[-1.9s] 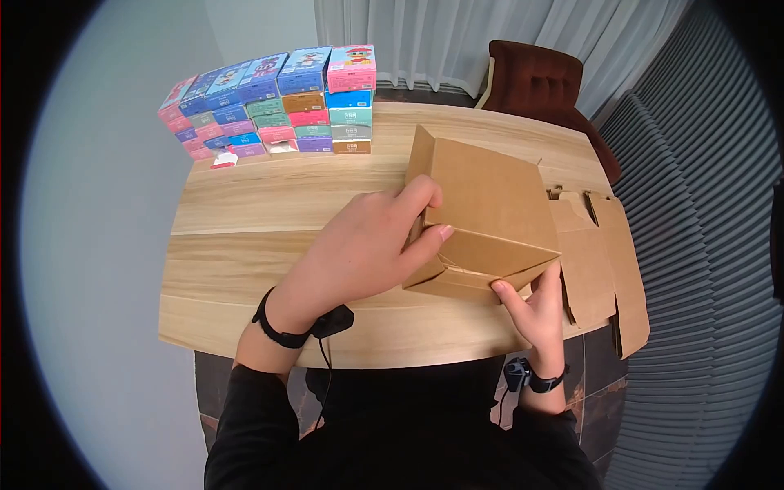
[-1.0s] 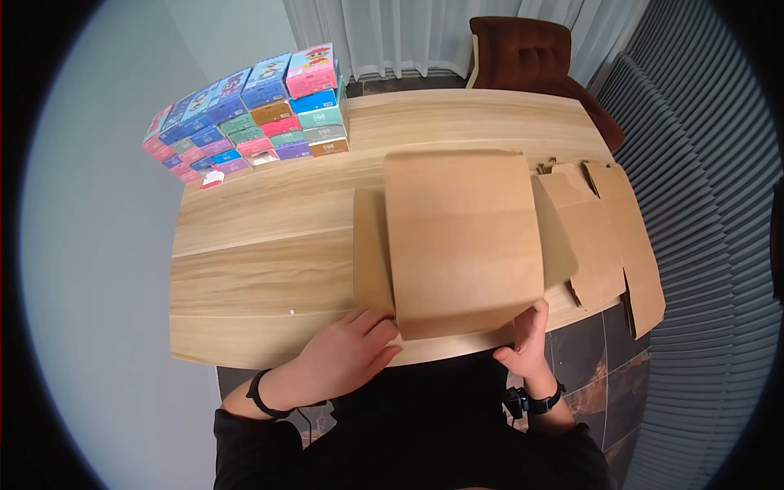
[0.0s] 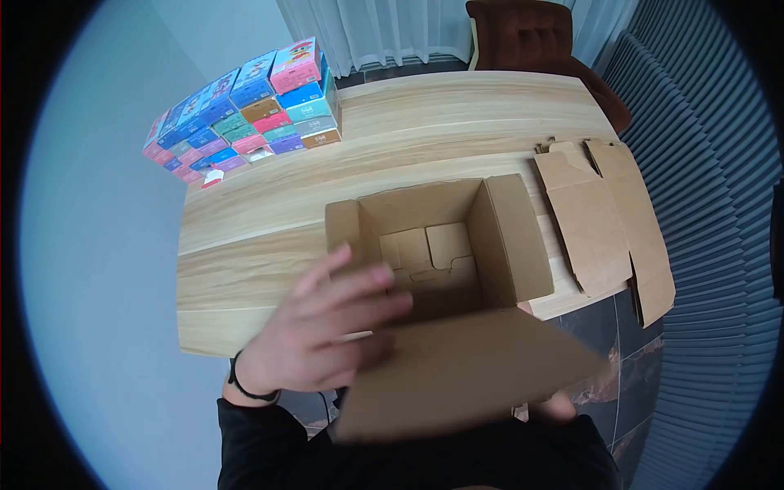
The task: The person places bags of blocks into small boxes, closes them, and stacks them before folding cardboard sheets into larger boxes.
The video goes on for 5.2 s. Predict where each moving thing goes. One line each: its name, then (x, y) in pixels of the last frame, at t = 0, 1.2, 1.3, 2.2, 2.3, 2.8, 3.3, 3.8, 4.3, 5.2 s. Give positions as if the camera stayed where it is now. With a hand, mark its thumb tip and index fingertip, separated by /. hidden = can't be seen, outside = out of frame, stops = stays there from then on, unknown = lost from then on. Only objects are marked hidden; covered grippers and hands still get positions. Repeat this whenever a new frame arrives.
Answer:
brown cardboard box: (439, 269) (434, 234) (443, 224) (400, 120) (388, 109) (371, 86) stops
left hand: (364, 345)/(386, 341) (369, 291)/(374, 269) (370, 283)/(374, 264) (353, 165)/(346, 178) (351, 165)/(341, 180) (358, 170)/(349, 186) stops
right hand: (482, 309)/(489, 287) (479, 310)/(483, 287) (482, 303)/(485, 278) (437, 160)/(474, 110) (427, 145)/(457, 100) (398, 108)/(416, 82) (398, 111)/(403, 89) (399, 112)/(405, 88) (410, 121)/(411, 89) (422, 132)/(433, 115)

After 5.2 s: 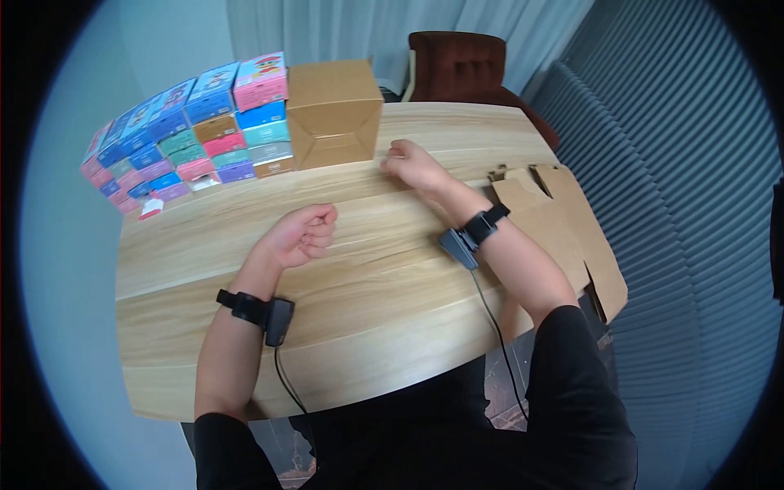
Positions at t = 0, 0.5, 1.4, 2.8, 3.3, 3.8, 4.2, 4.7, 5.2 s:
brown cardboard box: (567, 229) (567, 229) (556, 235) (577, 227) (496, 284) (465, 226) (452, 221) (422, 312) (376, 287)
left hand: (329, 206)/(322, 221) (330, 206)/(325, 222) (331, 206)/(329, 221) (331, 209)/(330, 223) (337, 215)/(352, 229) (335, 214)/(353, 218) (302, 169)/(332, 161) (287, 265)/(310, 164) (305, 239)/(316, 209)
right hand: (387, 162)/(394, 145) (556, 227)/(569, 202) (591, 291)/(595, 249) (663, 212)/(662, 189) (598, 204)/(586, 178) (497, 231)/(488, 221) (488, 248)/(479, 240) (439, 246)/(429, 237) (412, 216)/(397, 205)

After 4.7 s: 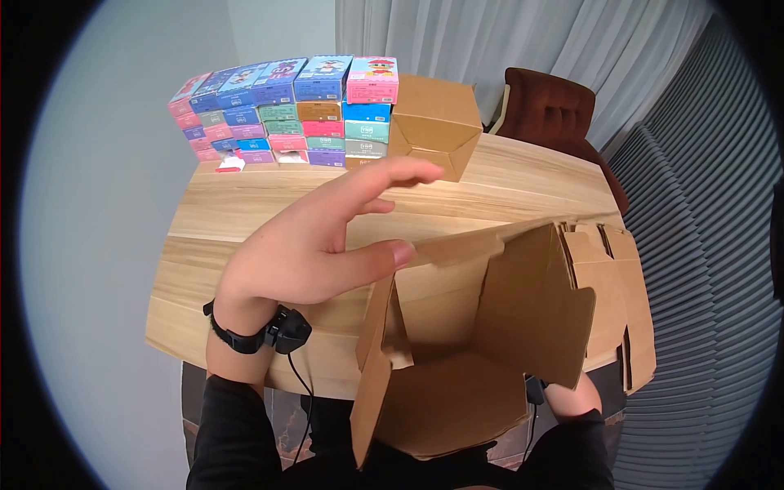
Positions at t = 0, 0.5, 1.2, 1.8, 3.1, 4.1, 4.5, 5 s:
brown cardboard box: (468, 337) (440, 300) (445, 291) (450, 297) (446, 281) (446, 306) (445, 297) (443, 298)
left hand: (389, 251)/(433, 170) (400, 235)/(415, 212) (396, 240)/(436, 213) (396, 279)/(423, 271) (445, 378)/(449, 345) (431, 414)/(428, 386) (460, 379)/(469, 335) (438, 351)/(459, 322)
right hand: (503, 279)/(495, 269) (486, 244)/(475, 230) (517, 346)/(522, 231) (521, 318)/(541, 235) (544, 298)/(498, 252) (517, 302)/(493, 239) (511, 294)/(500, 247) (506, 292)/(501, 248)

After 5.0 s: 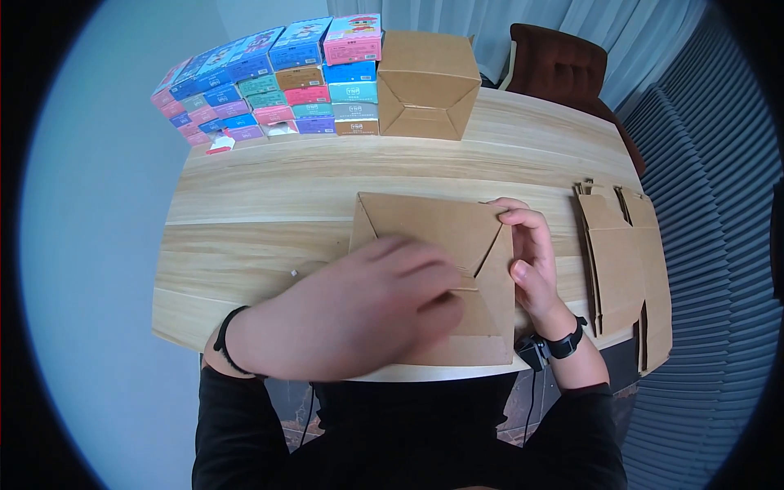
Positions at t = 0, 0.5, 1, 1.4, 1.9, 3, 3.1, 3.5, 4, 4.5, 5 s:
brown cardboard box: (432, 277) (430, 278) (429, 279) (430, 280) (429, 281) (445, 291) (460, 308) (499, 250) (526, 225) (546, 210) (532, 187)
left hand: (426, 339)/(449, 307) (422, 373)/(456, 332) (425, 374)/(463, 331) (420, 375)/(459, 329) (415, 379)/(429, 347) (347, 285)/(385, 215) (364, 278)/(389, 215) (405, 191)/(417, 184) (412, 162)/(427, 198) (449, 190)/(453, 233) (455, 215)/(417, 227)

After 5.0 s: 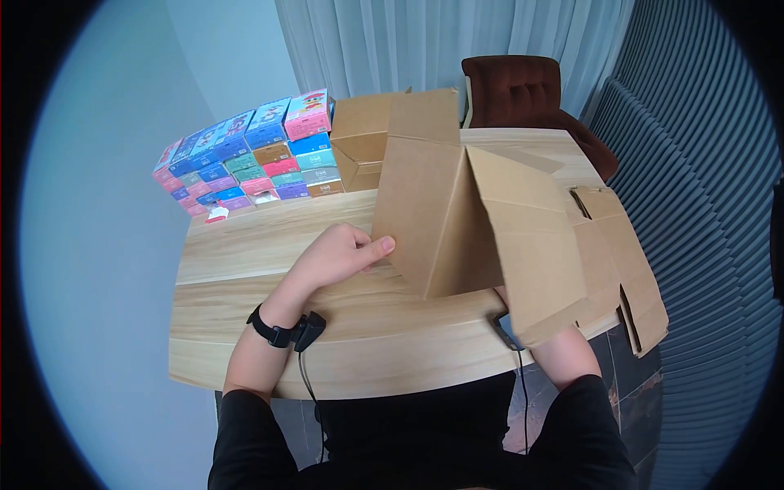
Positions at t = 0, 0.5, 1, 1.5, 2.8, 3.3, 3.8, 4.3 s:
brown cardboard box: (463, 208) (449, 186) (458, 156) (475, 158) (460, 167) (454, 142) (445, 129) (445, 128)
left hand: (393, 243)/(372, 259) (392, 227)/(380, 194) (416, 200)/(395, 169) (439, 185)/(432, 168) (387, 213)/(381, 230) (391, 219)/(382, 234) stops
right hand: (485, 218)/(478, 200) (485, 220)/(481, 204) (524, 197)/(493, 183) (524, 195)/(520, 186) (498, 172)/(500, 157) (490, 134)/(489, 125) (480, 116)/(477, 108) (480, 116)/(476, 109)

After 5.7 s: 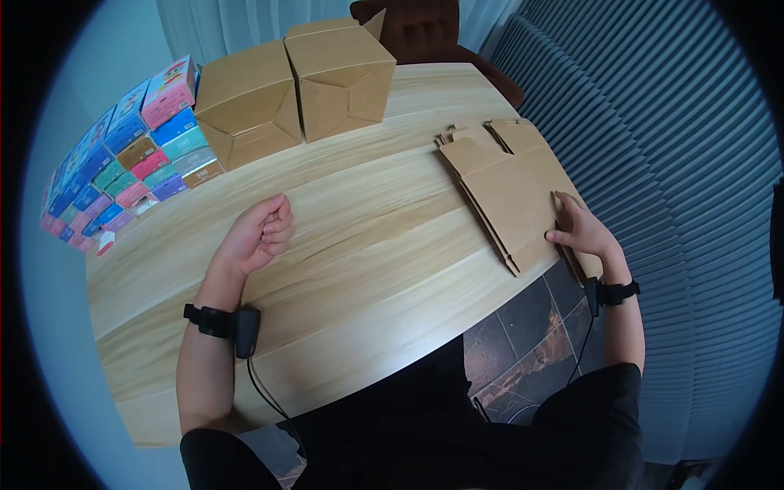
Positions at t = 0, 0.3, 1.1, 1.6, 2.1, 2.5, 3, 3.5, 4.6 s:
brown cardboard box: (518, 195) (520, 195) (568, 176) (540, 232) (301, 384) (205, 280) (319, 227) (311, 213) (283, 237)
right hand: (552, 233)/(561, 191) (557, 235)/(565, 196) (638, 194)/(630, 174) (684, 176)/(674, 143) (577, 140)/(577, 104) (474, 155)/(466, 127) (420, 190)/(405, 174) (380, 201)/(364, 193) (376, 207)/(362, 203)

